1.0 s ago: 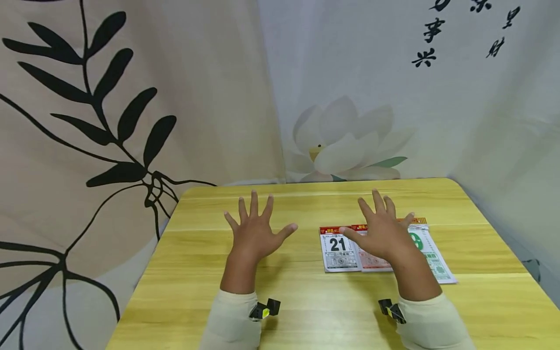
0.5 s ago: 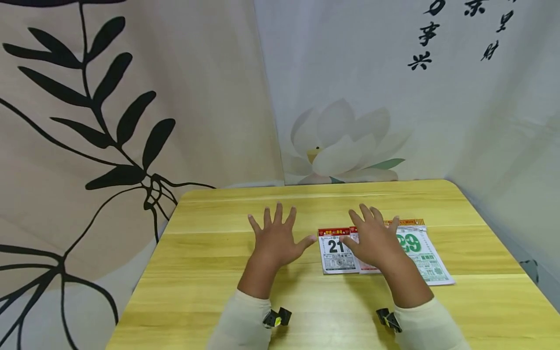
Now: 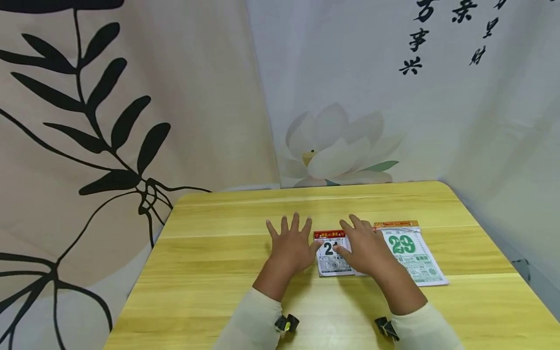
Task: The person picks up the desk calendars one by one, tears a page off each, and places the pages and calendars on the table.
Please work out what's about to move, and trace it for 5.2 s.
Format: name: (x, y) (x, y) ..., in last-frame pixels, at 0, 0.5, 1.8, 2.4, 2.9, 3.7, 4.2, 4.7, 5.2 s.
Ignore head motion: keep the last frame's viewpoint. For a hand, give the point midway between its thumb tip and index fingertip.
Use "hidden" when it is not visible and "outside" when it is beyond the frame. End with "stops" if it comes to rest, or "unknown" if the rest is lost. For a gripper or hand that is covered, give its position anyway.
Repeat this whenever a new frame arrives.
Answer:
small tear-off calendar with black numerals: (333, 254) (333, 254) (333, 254) (327, 249) (322, 245) (319, 230) stops
left hand: (311, 229) (312, 231) (315, 231) (312, 223) (304, 214) (294, 200) stops
right hand: (332, 235) (330, 247) (329, 240) (328, 238) (326, 236) (324, 234) (324, 239) (324, 236) (325, 234)

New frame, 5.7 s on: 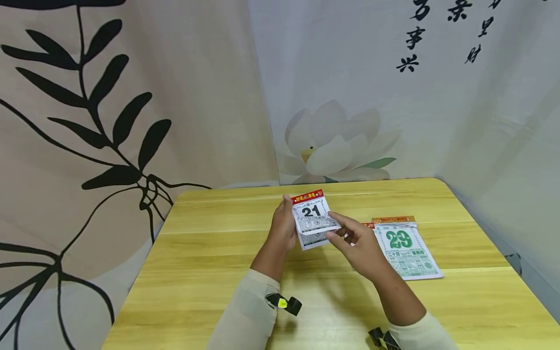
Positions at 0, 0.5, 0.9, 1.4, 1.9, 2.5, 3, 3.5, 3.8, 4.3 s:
calendar page with black 21: (314, 216) (314, 214) (317, 215) (320, 218) (320, 219) (318, 220) (316, 218) (315, 216) (318, 216) (331, 212)
right hand: (322, 224) (315, 226) (308, 232) (307, 234) (306, 235) (306, 234) (309, 228) (314, 224) (319, 221) (325, 217)

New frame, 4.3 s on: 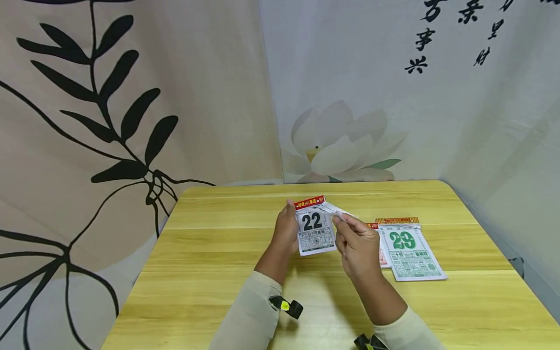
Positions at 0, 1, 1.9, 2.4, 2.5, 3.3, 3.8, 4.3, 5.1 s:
small tear-off calendar with black numerals: (314, 227) (305, 226) (286, 231) (268, 234) (264, 235) (238, 241) (236, 244) stops
calendar page with black 21: (337, 211) (333, 202) (313, 211) (301, 216) (300, 217) (282, 232) (270, 244) (265, 249) (263, 251)
left hand: (291, 201) (281, 201) (262, 204) (245, 209) (242, 211) (219, 217) stops
right hand: (330, 216) (334, 214) (305, 224) (292, 228) (290, 228) (267, 243) (255, 256) (252, 260) (253, 260)

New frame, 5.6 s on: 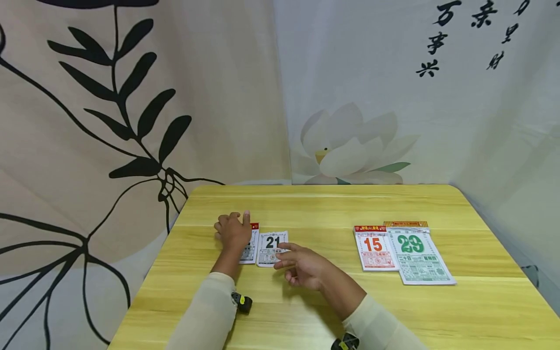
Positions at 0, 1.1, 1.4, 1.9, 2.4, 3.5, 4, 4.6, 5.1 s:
left hand: (238, 213) (272, 215) (281, 217) (295, 218) (312, 218) (336, 222) (342, 223) (351, 222) (353, 229)
right hand: (272, 249) (307, 235) (315, 235) (323, 238) (332, 241) (346, 245) (346, 247) stops

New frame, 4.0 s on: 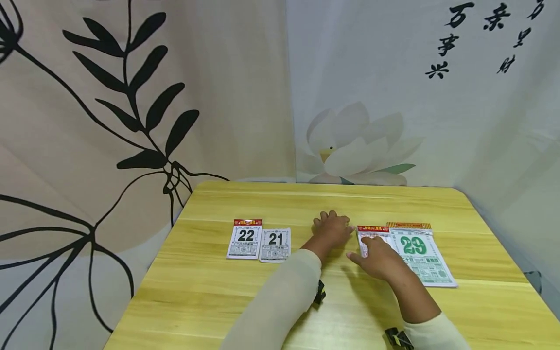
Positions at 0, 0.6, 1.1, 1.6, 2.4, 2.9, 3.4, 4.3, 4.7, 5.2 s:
tear-off calendar with red numerals: (375, 241) (375, 241) (375, 241) (375, 242) (371, 246) (368, 246) (357, 233) (340, 218) (334, 215) (333, 216)
left hand: (346, 223) (354, 222) (356, 229) (357, 225) (356, 224) (351, 220) (337, 209) (320, 193) (312, 190) (311, 190)
right hand: (349, 247) (352, 248) (352, 248) (354, 245) (356, 238) (362, 237) (361, 238) (341, 229) (339, 224) (337, 227)

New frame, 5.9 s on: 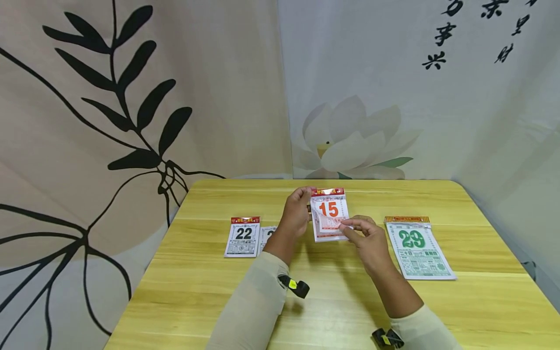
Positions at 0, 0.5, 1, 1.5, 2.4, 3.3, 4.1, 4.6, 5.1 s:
right hand: (336, 224) (340, 223) (341, 223) (331, 223) (314, 229) (312, 231) (311, 227) (314, 223) (324, 216)

